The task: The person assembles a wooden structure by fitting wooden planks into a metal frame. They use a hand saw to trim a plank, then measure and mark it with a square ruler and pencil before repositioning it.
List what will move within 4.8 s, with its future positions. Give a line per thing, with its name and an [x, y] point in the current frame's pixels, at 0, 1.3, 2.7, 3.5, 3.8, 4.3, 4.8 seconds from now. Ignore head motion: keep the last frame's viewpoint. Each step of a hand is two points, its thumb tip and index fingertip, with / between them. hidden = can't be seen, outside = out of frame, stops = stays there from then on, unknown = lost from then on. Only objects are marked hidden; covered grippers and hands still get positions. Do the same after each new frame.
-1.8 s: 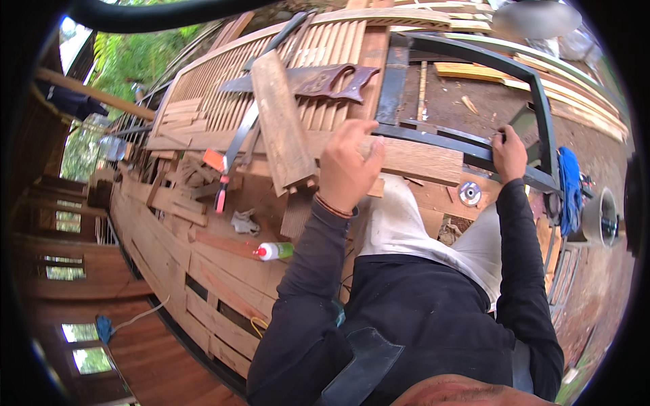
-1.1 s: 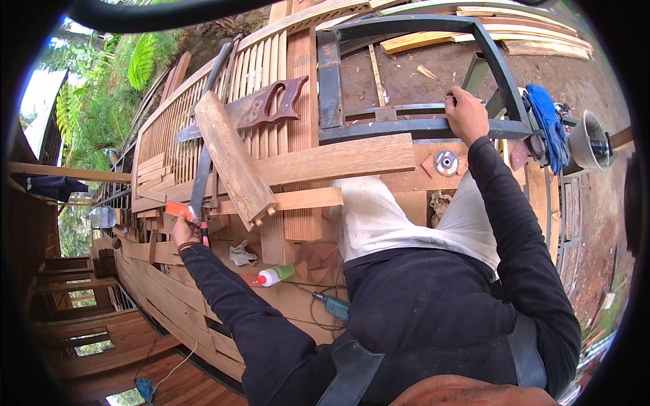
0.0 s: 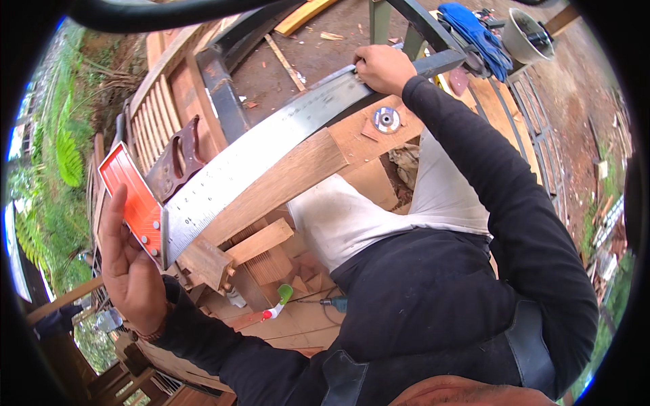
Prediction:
steel try square with orange handle: [223, 183] [156, 210] [293, 164] [290, 160] [291, 161] [294, 157] [298, 158]
short dark pencil: [356, 67] [349, 66] [306, 135] [294, 146] [292, 107] [302, 121] [302, 132]
left hand: [140, 255]/[114, 193] [136, 259]/[124, 235] [267, 191]/[281, 166] [269, 186]/[278, 165] [268, 187]/[277, 168] [272, 186]/[283, 164] [274, 185]/[286, 162]
right hand: [361, 61]/[362, 62] [352, 65]/[352, 67] [322, 131]/[311, 128] [299, 151]/[294, 143] [287, 119]/[282, 114] [310, 124]/[305, 115] [306, 135]/[306, 128]

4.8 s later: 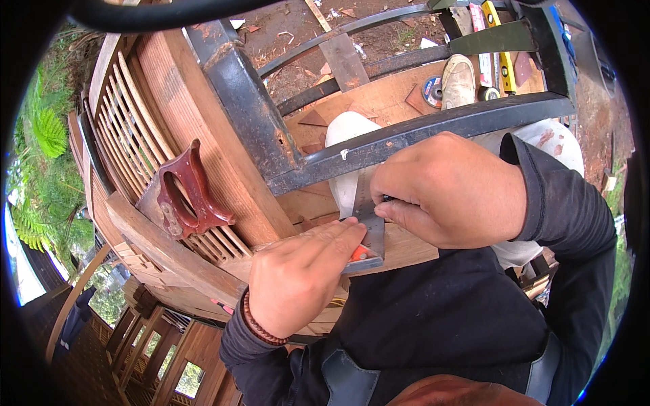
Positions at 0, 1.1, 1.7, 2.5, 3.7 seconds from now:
steel try square with orange handle: [370, 220] [372, 212] [392, 220] [394, 227] [391, 211]
short dark pencil: [387, 199] [391, 164] [390, 181] [388, 200] [403, 168]
left hand: [337, 254]/[355, 227] [341, 253]/[358, 226] [357, 251]/[379, 221] [355, 251]/[377, 222] [351, 253]/[379, 220]
right hand: [393, 207]/[394, 196] [400, 173]/[399, 160] [406, 190]/[413, 175] [405, 212]/[413, 198] [416, 177]/[426, 169]

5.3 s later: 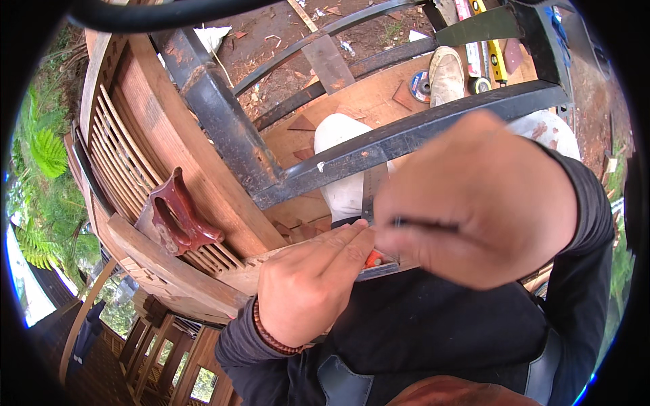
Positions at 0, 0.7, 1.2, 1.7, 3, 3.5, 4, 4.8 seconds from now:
steel try square with orange handle: [371, 198] [250, 277] [142, 281] [146, 239] [139, 221] [146, 232] [145, 231] [151, 268]
short dark pencil: [421, 223] [368, 96] [365, 77] [364, 65] [294, 199] hidden hidden hidden
left hand: [344, 263]/[363, 235] [223, 317]/[205, 301] [164, 337]/[154, 326] [174, 271]/[171, 266] [174, 255]/[170, 255] [174, 260]/[171, 260] [172, 255]/[166, 255] [167, 282]/[165, 282]
right hand: [398, 235]/[403, 220] [413, 126]/[381, 109] [350, 96]/[373, 83] [369, 74]/[366, 61] [353, 223]/[312, 193] outside unknown

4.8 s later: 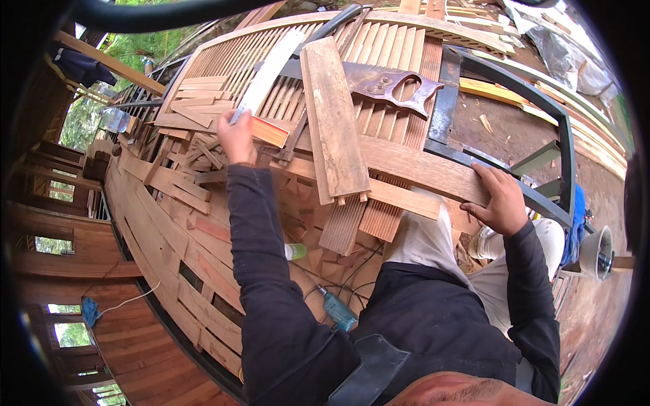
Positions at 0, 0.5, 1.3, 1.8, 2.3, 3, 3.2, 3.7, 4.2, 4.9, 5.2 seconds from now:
steel try square with orange handle: [258, 89] [272, 133] [507, 167] [508, 168] [508, 172] [508, 172] [508, 171] [508, 172] stops
bar clamp with pink and black handle: [287, 150] [273, 160] [251, 177] [248, 176] [250, 178] [251, 177] [250, 175] [249, 176] [250, 178] [247, 187] [250, 178]
left hand: [245, 111]/[236, 111] [258, 175]/[252, 172] [254, 188]/[255, 195] [253, 186]/[241, 187] [240, 180]/[252, 188] [252, 176]/[252, 182] [254, 174]/[250, 175] [249, 178]/[246, 180] [289, 166]/[276, 157] [287, 170]/[270, 156] [236, 205]/[238, 208]
right hand: [466, 208]/[477, 164] [463, 205]/[473, 164] [482, 175]/[478, 174] [479, 178]/[478, 178] [480, 180]/[479, 178] [480, 179]/[478, 180] [480, 179]/[478, 181] [479, 181]/[478, 178] [481, 179]/[479, 179] [479, 182]/[477, 181] [477, 186]/[477, 181]

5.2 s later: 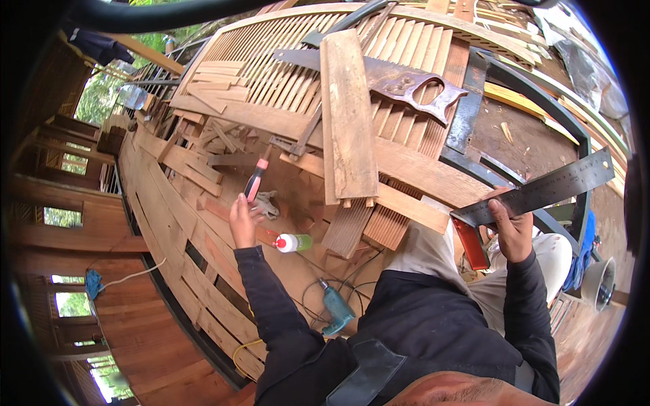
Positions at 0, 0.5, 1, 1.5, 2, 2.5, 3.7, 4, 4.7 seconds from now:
bar clamp with pink and black handle: [261, 167] [261, 167] [262, 167] [261, 167] [261, 167] [262, 166] [262, 166] [264, 165] [255, 181]
left hand: [244, 193]/[247, 195] [250, 193]/[253, 190] [243, 191]/[251, 191] [241, 188]/[257, 187] [244, 187]/[253, 183] [244, 183]/[255, 183] [251, 186]/[254, 182] [264, 176]/[254, 172] [311, 151]/[299, 135]

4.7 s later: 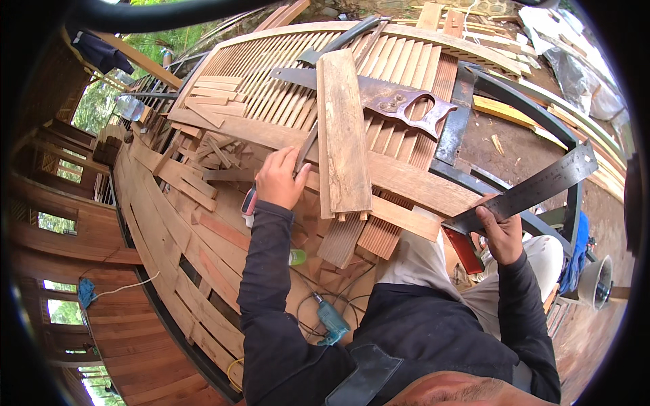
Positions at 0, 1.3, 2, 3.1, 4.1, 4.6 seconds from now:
bar clamp with pink and black handle: [253, 193] [259, 180] stops
left hand: [307, 165]/[295, 149] [298, 166]/[288, 155] [244, 195]/[253, 198] [266, 191]/[260, 190] [262, 190]/[265, 191] [267, 190]/[267, 193]

